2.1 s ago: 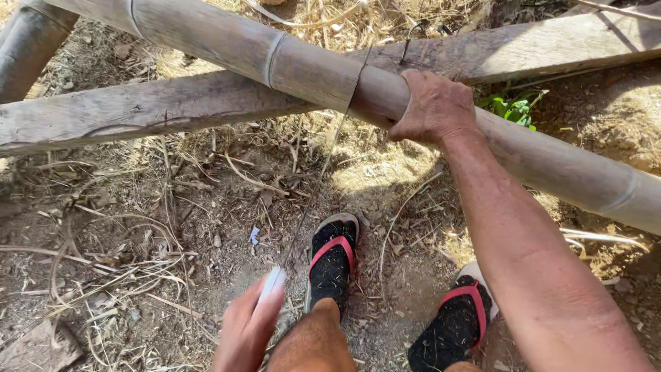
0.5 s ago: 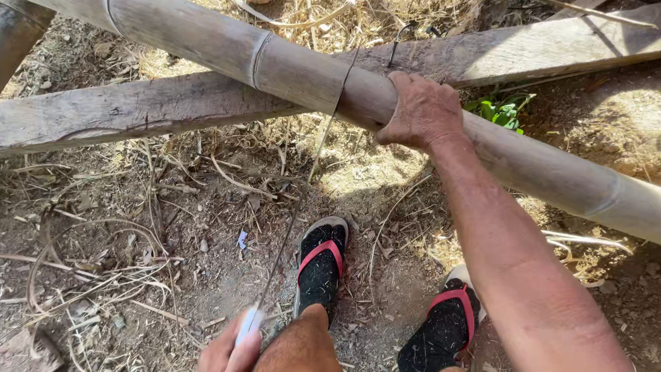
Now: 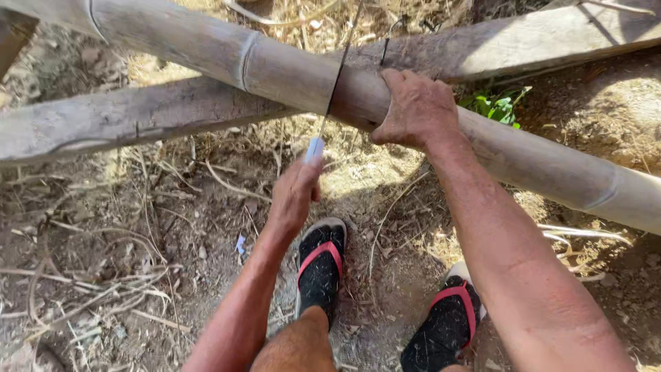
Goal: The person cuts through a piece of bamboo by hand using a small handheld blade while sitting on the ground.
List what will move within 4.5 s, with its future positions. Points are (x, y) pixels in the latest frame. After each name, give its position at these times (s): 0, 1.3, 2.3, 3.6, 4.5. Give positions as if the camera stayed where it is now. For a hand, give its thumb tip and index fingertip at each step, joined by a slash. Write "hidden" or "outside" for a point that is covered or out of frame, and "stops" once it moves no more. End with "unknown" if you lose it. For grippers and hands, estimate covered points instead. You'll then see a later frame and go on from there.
hand saw with white and black handle: (321, 127) (313, 167) (327, 96) (351, 142) (335, 145)
long bamboo pole with pointed end: (357, 94) (357, 136) (366, 93) (388, 106) (362, 112)
left hand: (306, 164)/(311, 164) (216, 243)/(217, 257) (339, 158)/(329, 148) (362, 187)/(346, 165) (324, 176)/(329, 162)
right hand: (377, 138)/(386, 78) (400, 182)/(388, 111) (469, 168)/(481, 108) (398, 144)/(411, 76) (373, 135)/(390, 85)

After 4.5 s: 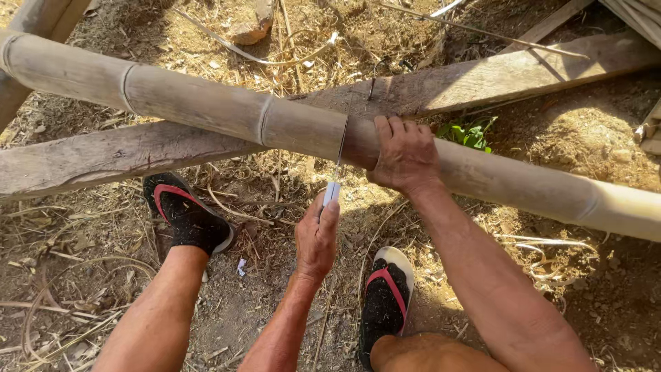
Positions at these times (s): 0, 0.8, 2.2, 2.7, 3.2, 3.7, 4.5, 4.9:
hand saw with white and black handle: (337, 172) (341, 161) (320, 234) (329, 177) (329, 185) (322, 187) (291, 311) (328, 203)
left hand: (330, 200)/(332, 186) (334, 190)/(328, 182) (308, 291)/(302, 273) (326, 221)/(318, 207) (328, 228)/(313, 210) (317, 227)/(305, 213) (306, 250)/(297, 229) (315, 260)/(304, 239)

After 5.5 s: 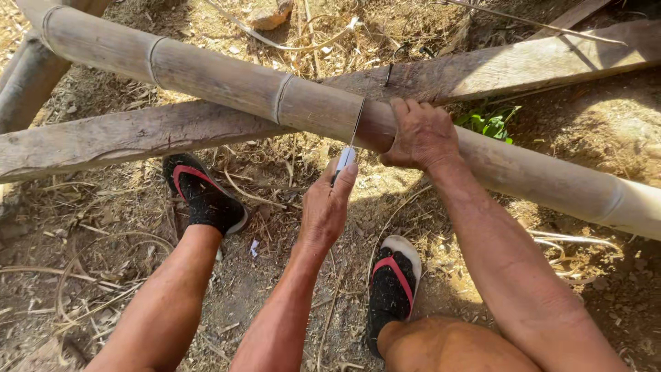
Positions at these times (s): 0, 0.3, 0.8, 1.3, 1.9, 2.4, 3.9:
hand saw with white and black handle: (352, 139) (331, 217) (344, 172) (338, 171) (326, 185) (324, 188) (322, 205)
long bamboo pole with pointed end: (376, 125) (377, 124) (378, 120) (371, 119) (354, 121) (356, 121) (373, 125)
left hand: (350, 164)/(343, 155) (318, 269)/(311, 247) (343, 197)/(336, 190) (335, 210)/(346, 215) (324, 223)/(328, 216) (322, 223)/(322, 210) (308, 252)/(306, 233)
right hand: (388, 157)/(398, 105) (388, 159)/(398, 112) (389, 156)/(402, 104) (381, 156)/(387, 95) (373, 149)/(369, 97) (371, 149)/(373, 97) (389, 143)/(394, 105)

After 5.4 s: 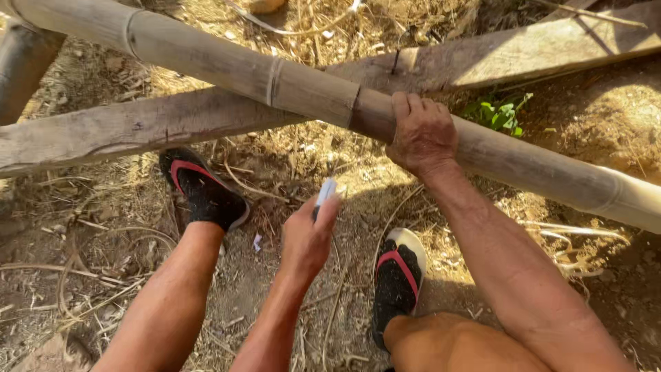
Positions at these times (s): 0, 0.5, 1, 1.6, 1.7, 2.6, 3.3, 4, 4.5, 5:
hand saw with white and black handle: (336, 166) (303, 281) (335, 174) (335, 171) (339, 168) (305, 267) (342, 159) (343, 152) (339, 170) (338, 159)
left hand: (328, 216)/(326, 222) (295, 307)/(288, 288) (332, 196)/(328, 191) (334, 193)/(338, 210) (336, 193)/(340, 207) (299, 306)/(299, 294) (347, 186)/(340, 184) (340, 186)/(342, 199) (333, 193)/(334, 192) (327, 195)/(337, 198)
right hand: (394, 133)/(402, 106) (392, 147)/(404, 97) (399, 140)/(406, 103) (392, 145)/(399, 104) (392, 144)/(402, 103) (399, 143)/(404, 103) (395, 148)/(402, 99) (396, 146)/(401, 103) (396, 146)/(402, 100) (380, 147)/(397, 92)

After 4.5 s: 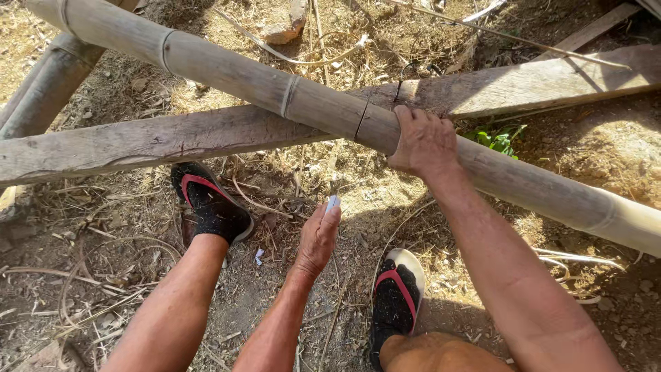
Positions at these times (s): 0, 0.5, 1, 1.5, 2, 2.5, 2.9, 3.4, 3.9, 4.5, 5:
hand saw with white and black handle: (339, 184) (338, 173) (338, 176) (334, 166) (305, 260) (343, 159) (319, 215) (313, 230) (351, 139) (329, 176) (301, 259)
long bamboo pole with pointed end: (380, 128) (375, 124) (380, 119) (375, 110) (376, 114) (376, 122) (380, 112) (376, 118) (381, 112) (373, 115) (379, 115)
left hand: (332, 205)/(333, 205) (327, 207)/(336, 211) (323, 212)/(324, 208) (324, 209)/(318, 206) (298, 306)/(291, 287) (336, 172)/(331, 200) (311, 215)/(303, 222) (303, 236)/(304, 247) (343, 166)/(342, 180) (329, 187)/(330, 201) (290, 299)/(282, 285)
right hand: (393, 163)/(399, 121) (378, 164)/(394, 113) (386, 154)/(402, 115) (382, 148)/(396, 106) (383, 155)/(385, 92) (383, 155)/(395, 101) (385, 153)/(398, 107) stops

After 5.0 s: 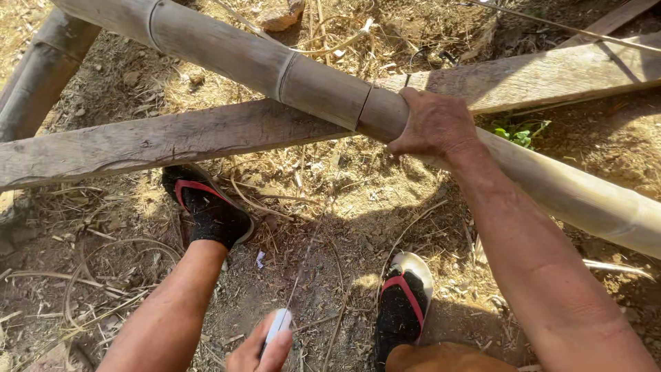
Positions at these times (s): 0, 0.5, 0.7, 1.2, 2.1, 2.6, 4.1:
hand saw with white and black handle: (299, 271) (332, 165) (291, 280) (346, 150) (322, 200) (343, 161) (333, 142)
long bamboo pole with pointed end: (383, 115) (377, 111) (381, 119) (382, 116) (384, 108) (381, 113) (374, 96)
left hand: (287, 316)/(280, 297) (323, 203)/(326, 216) (276, 325)/(268, 305) (337, 185)/(338, 199) (305, 248)/(299, 238) (340, 188)/(341, 197) (324, 172)/(327, 177)
right hand: (388, 158)/(403, 109) (386, 151)/(405, 102) (386, 158)/(406, 109) (390, 154)/(408, 107) (391, 146)/(404, 98) (395, 147)/(403, 99) (387, 124)/(400, 82)

